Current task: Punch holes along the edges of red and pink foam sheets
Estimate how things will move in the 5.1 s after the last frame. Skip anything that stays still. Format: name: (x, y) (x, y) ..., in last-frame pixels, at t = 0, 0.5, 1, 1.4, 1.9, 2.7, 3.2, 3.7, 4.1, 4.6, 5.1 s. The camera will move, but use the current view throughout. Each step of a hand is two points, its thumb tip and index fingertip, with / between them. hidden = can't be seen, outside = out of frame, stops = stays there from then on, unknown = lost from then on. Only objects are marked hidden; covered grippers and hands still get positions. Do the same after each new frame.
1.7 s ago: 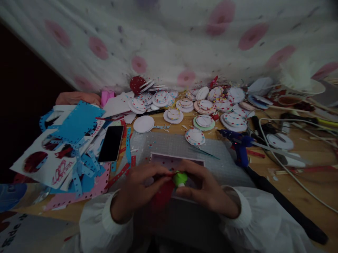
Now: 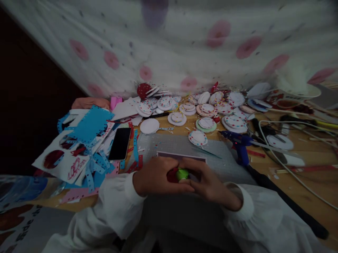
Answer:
green hole punch: (183, 174) (179, 170) (177, 164) (179, 158) (188, 155) (182, 158) (172, 154) (173, 158) stops
red foam strip: (172, 176) (166, 176) (155, 176) (158, 159) (161, 161) (165, 166) (160, 163) (162, 167) stops
left hand: (193, 192)/(177, 178) (183, 186)/(174, 175) (161, 170)/(152, 178) (165, 150)/(163, 160) (165, 156)/(162, 166) (167, 160)/(169, 163) (162, 155)/(164, 161) (165, 158)/(163, 165) (165, 155)/(165, 162) (164, 155)/(169, 158) (165, 157)/(166, 163)
right hand: (179, 180)/(177, 177) (173, 176)/(178, 174) (174, 173)/(171, 161) (178, 163)/(174, 157) (180, 159)/(180, 165) (170, 160)/(167, 163) (168, 161)/(170, 157) (168, 166)/(169, 161) (167, 165)/(170, 162) (164, 167)/(169, 163) (165, 166)/(170, 161)

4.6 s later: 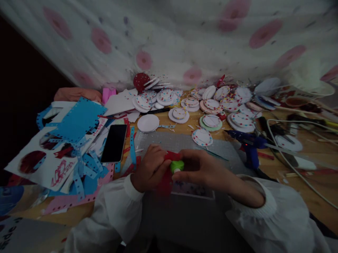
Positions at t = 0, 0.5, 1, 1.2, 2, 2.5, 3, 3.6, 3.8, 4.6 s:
green hole punch: (177, 167) (178, 166) (179, 165) (179, 164) (174, 171) (179, 163) (184, 170) (183, 167) (183, 166) (184, 169)
red foam strip: (166, 177) (168, 177) (168, 179) (167, 179) (166, 176) (169, 170) (166, 167) (165, 167) stops
left hand: (169, 162)/(174, 164) (170, 164)/(171, 170) (170, 164)/(165, 175) (171, 165)/(165, 174) (184, 187)/(173, 171) (180, 181)/(177, 165) (167, 161)/(170, 163) (167, 161)/(170, 162) (167, 161)/(165, 166) (166, 160)/(167, 163)
right hand: (171, 179)/(175, 171) (172, 178)/(177, 169) (172, 173)/(176, 170) (171, 173)/(177, 170) (177, 176)/(165, 170) (173, 168)/(172, 165) (183, 178)/(178, 171) (183, 171)/(175, 168) (182, 171)/(178, 166) (183, 173)/(175, 171)

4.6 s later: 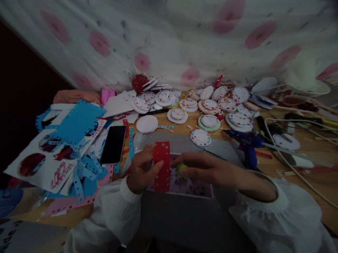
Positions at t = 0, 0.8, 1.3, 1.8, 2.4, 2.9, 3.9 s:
green hole punch: (182, 169) (179, 164) (177, 164) (176, 161) (177, 165) stops
red foam strip: (162, 167) (163, 168) (164, 169) (163, 167) (164, 173) (165, 169) (167, 167)
left hand: (164, 160)/(165, 164) (164, 162)/(162, 168) (167, 164)/(170, 165) (167, 162)/(169, 165) (169, 163)/(169, 170) (167, 162)/(173, 167) (169, 167)/(167, 176)
right hand: (181, 173)/(173, 171) (174, 174)/(179, 164) (174, 172)/(177, 168) (175, 167)/(173, 163) (172, 175)/(168, 164) (169, 178)/(173, 168) (169, 176)/(171, 168)

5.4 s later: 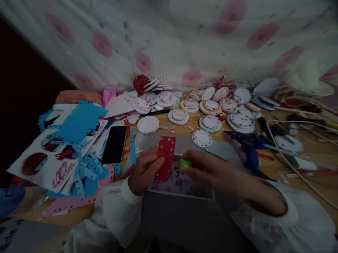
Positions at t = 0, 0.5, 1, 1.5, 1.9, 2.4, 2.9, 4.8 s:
green hole punch: (185, 164) (181, 162) (196, 159) (230, 203) (208, 195) (207, 182) stops
red foam strip: (165, 159) (167, 160) (163, 162) (138, 177) (100, 178) hidden hidden hidden
stack of blue foam sheet and printed white card: (66, 141) (66, 141) (66, 141) (66, 141) (66, 141) (63, 136) (58, 109) hidden
left hand: (164, 157)/(165, 170) (167, 159)/(170, 166) (162, 162)/(162, 164) (136, 183)/(136, 174) (83, 183)/(96, 170) (102, 133)/(88, 117) (80, 112)/(80, 104) unknown
right hand: (183, 170)/(185, 170) (181, 167)/(184, 169) (194, 165)/(193, 164) (232, 209)/(220, 197) (203, 200)/(201, 188) (201, 187)/(203, 178) (200, 186)/(202, 177) (203, 188)/(205, 178)

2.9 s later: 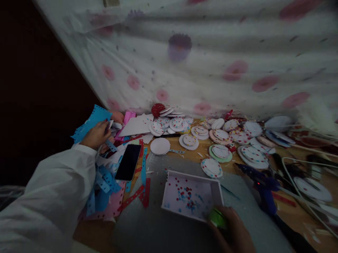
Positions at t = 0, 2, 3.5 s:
stack of blue foam sheet and printed white card: (94, 125) hidden (123, 121)

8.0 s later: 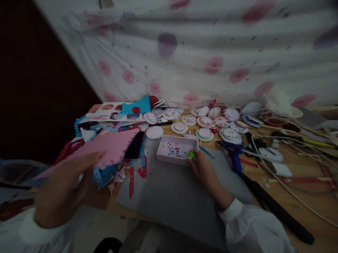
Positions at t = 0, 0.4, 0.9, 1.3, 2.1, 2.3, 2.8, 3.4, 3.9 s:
green hole punch: (192, 155) (200, 154) (208, 159) (208, 159) (208, 159) (208, 159) (208, 159) (206, 154) (190, 173)
pink foam sheet: (100, 150) (155, 182) (159, 181) (158, 183) (162, 194) (166, 192) (166, 192) (166, 187) (151, 203)
left hand: (91, 169)/(99, 155) (161, 208)/(168, 199) (169, 208)/(174, 207) (142, 183)/(150, 179) (161, 196)/(167, 178) (168, 194)/(172, 176) (153, 178)/(156, 164) (150, 165)/(151, 169) (134, 181)/(137, 186)
right hand: (188, 159)/(189, 152) (195, 159)/(198, 151) (215, 165)/(215, 155) (263, 205)/(261, 196) unknown

